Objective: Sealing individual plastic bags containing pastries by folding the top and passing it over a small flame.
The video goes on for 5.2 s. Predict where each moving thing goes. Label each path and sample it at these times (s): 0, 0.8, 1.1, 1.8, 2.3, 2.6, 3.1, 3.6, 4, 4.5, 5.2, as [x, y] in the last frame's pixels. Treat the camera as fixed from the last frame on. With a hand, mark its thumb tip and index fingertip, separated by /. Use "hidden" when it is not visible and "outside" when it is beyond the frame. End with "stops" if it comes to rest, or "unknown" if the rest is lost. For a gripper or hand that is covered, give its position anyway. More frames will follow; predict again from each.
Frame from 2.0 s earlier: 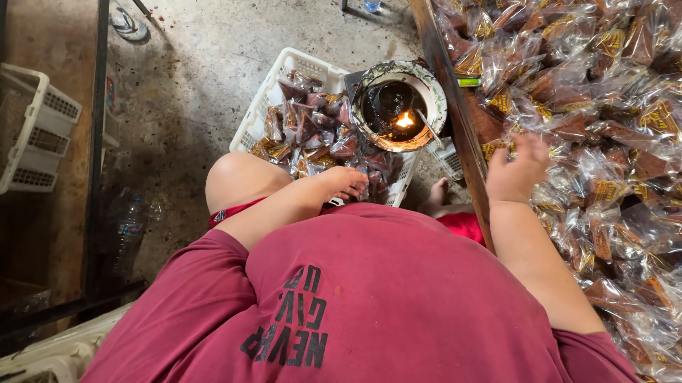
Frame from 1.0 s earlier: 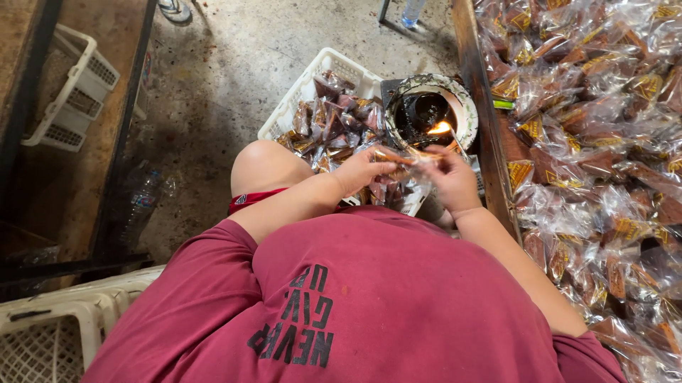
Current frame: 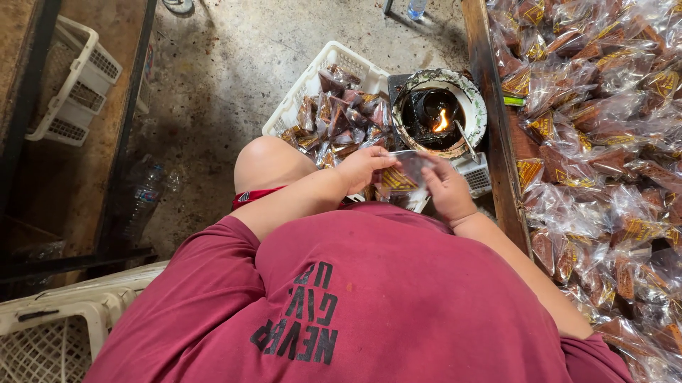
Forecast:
pastry in clear plastic bag: [401, 174] [411, 177] [406, 174] [411, 170] [382, 159] [375, 112] stops
pastry in clear plastic bag: [529, 171] [529, 171] [529, 171] [529, 171] [529, 171] [531, 167] [405, 169] [398, 179] [408, 175] [401, 180] [433, 163]
left hand: [395, 162]/[394, 160] [406, 190]/[411, 162] [405, 192]/[407, 181] [399, 175]/[402, 172] [375, 147]/[382, 137] [373, 146]/[378, 139] [400, 182]/[411, 155] [398, 169]/[393, 165] [406, 193]/[412, 167] [419, 185]/[416, 162] [397, 160]/[406, 156]
right hand: [425, 170]/[422, 154] [421, 167]/[419, 168] [418, 169]/[422, 168] [425, 155]/[426, 165] [459, 152]/[461, 155] [520, 164]/[547, 164] [407, 183]/[413, 173] [422, 165]/[417, 158] [416, 166]/[418, 170] [401, 169]/[400, 168] [436, 144]/[435, 152]

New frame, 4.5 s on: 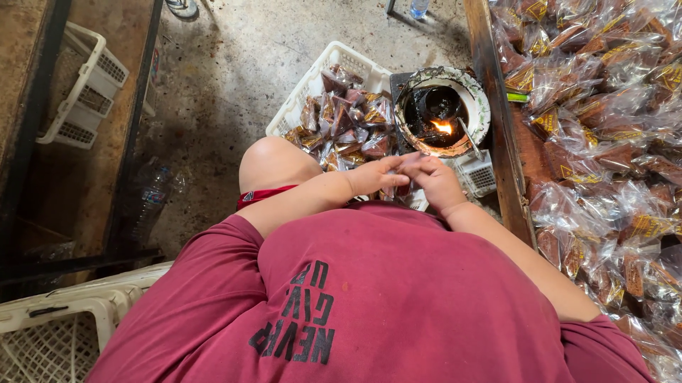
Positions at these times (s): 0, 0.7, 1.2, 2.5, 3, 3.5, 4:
pastry in clear plastic bag: [403, 179] [435, 162] [407, 168] hidden hidden hidden hidden
pastry in clear plastic bag: hidden hidden hidden [569, 148] [409, 171] [404, 166] [402, 176]
left hand: [421, 184]/[417, 162] [398, 160]/[407, 155] [399, 164]/[406, 146] [385, 157]/[393, 151] [397, 180]/[407, 152] [397, 172]/[405, 153] [396, 165]/[397, 161]
right hand: [403, 168]/[402, 167] [437, 143]/[437, 150] [408, 169]/[413, 178] [595, 150]/[596, 153] [430, 167]/[427, 167] [436, 163]/[442, 162] [436, 163]/[475, 133]

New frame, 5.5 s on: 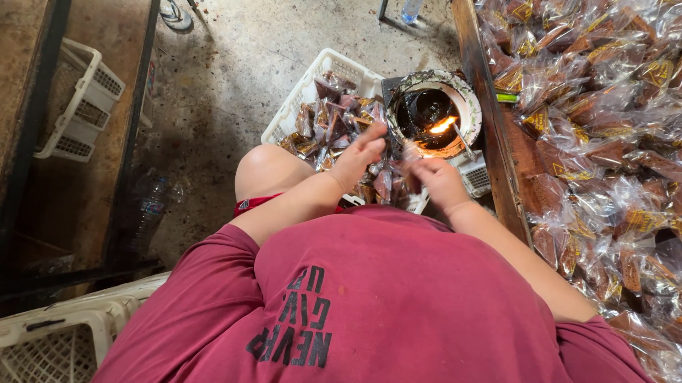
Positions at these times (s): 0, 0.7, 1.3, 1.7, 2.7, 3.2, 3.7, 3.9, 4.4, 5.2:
pastry in clear plastic bag: [409, 166] [400, 168] [367, 164] [365, 177] hidden hidden hidden hidden hidden hidden
pastry in clear plastic bag: hidden hidden hidden [559, 150] [433, 173] [430, 171] [433, 170] [431, 165] [431, 186] [439, 190]
left hand: [381, 143]/[384, 126] [393, 172]/[395, 160] [366, 161]/[361, 155] [357, 150]/[341, 141] [430, 165]/[421, 158] [426, 164]/[424, 153] [435, 186]/[428, 158] [434, 185]/[423, 161] [432, 174]/[433, 169] [434, 184]/[430, 168]
right hand: [410, 167]/[410, 167] [408, 169]/[409, 171] [486, 160]/[484, 160] [525, 160]/[547, 142] [468, 149]/[468, 152] [443, 176]/[443, 174] [438, 188]/[440, 152] [443, 174]/[442, 153] [453, 166]/[459, 167] [464, 155]/[464, 159]

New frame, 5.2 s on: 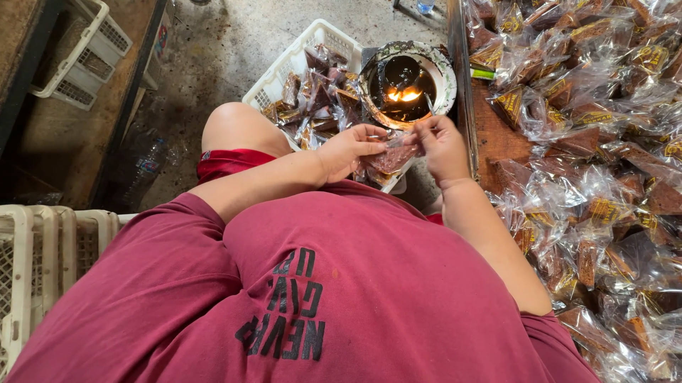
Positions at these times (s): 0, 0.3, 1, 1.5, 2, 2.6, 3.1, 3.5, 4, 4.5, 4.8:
pastry in clear plastic bag: [390, 156] [386, 147] [377, 142] [386, 155] [392, 150] [398, 133] [382, 138] [352, 134] hidden hidden hidden
pastry in clear plastic bag: hidden hidden hidden hidden [536, 115] [536, 115] [536, 115] [534, 112] [517, 86] [387, 141] [383, 152]
left hand: [384, 148]/[385, 134] [382, 142]/[380, 121] [375, 138]/[374, 120] [385, 136]/[376, 137] [402, 173]/[395, 145] [405, 141]/[403, 148] [390, 147]/[389, 115] [360, 134]/[344, 121] [377, 141]/[377, 132] [372, 127]/[379, 126] [363, 114]/[397, 131]
right hand: [416, 121]/[418, 127] [398, 140]/[410, 127] [393, 142]/[403, 142] [405, 129]/[412, 117] [427, 124]/[424, 132] [424, 124]/[417, 120] [390, 157]/[396, 155] [495, 124]/[508, 120] [514, 110]/[524, 112] [404, 151]/[445, 94] [403, 137]/[408, 133]

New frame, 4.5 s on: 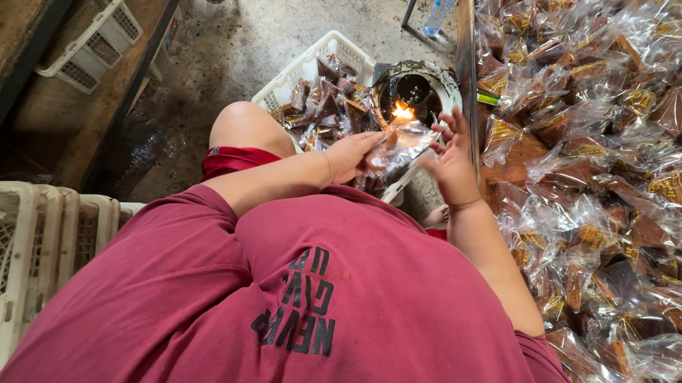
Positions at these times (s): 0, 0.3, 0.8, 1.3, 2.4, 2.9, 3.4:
pastry in clear plastic bag: [396, 149] [393, 159] [391, 150] [396, 138] [381, 164] hidden hidden
pastry in clear plastic bag: [501, 137] [501, 137] [501, 137] [501, 137] [501, 137] [491, 143] [397, 151]
left hand: [383, 134]/[389, 135] [379, 120]/[406, 141] [383, 140]/[379, 126] [406, 146]/[404, 150] [391, 155]/[382, 139] [384, 154]/[383, 148] [382, 152]/[382, 136]
right hand: [415, 160]/[459, 109] [414, 146]/[418, 143] [415, 142]/[412, 155] [447, 135]/[446, 140] [454, 130]/[455, 137] [495, 138]/[499, 129] [433, 141]/[446, 121]

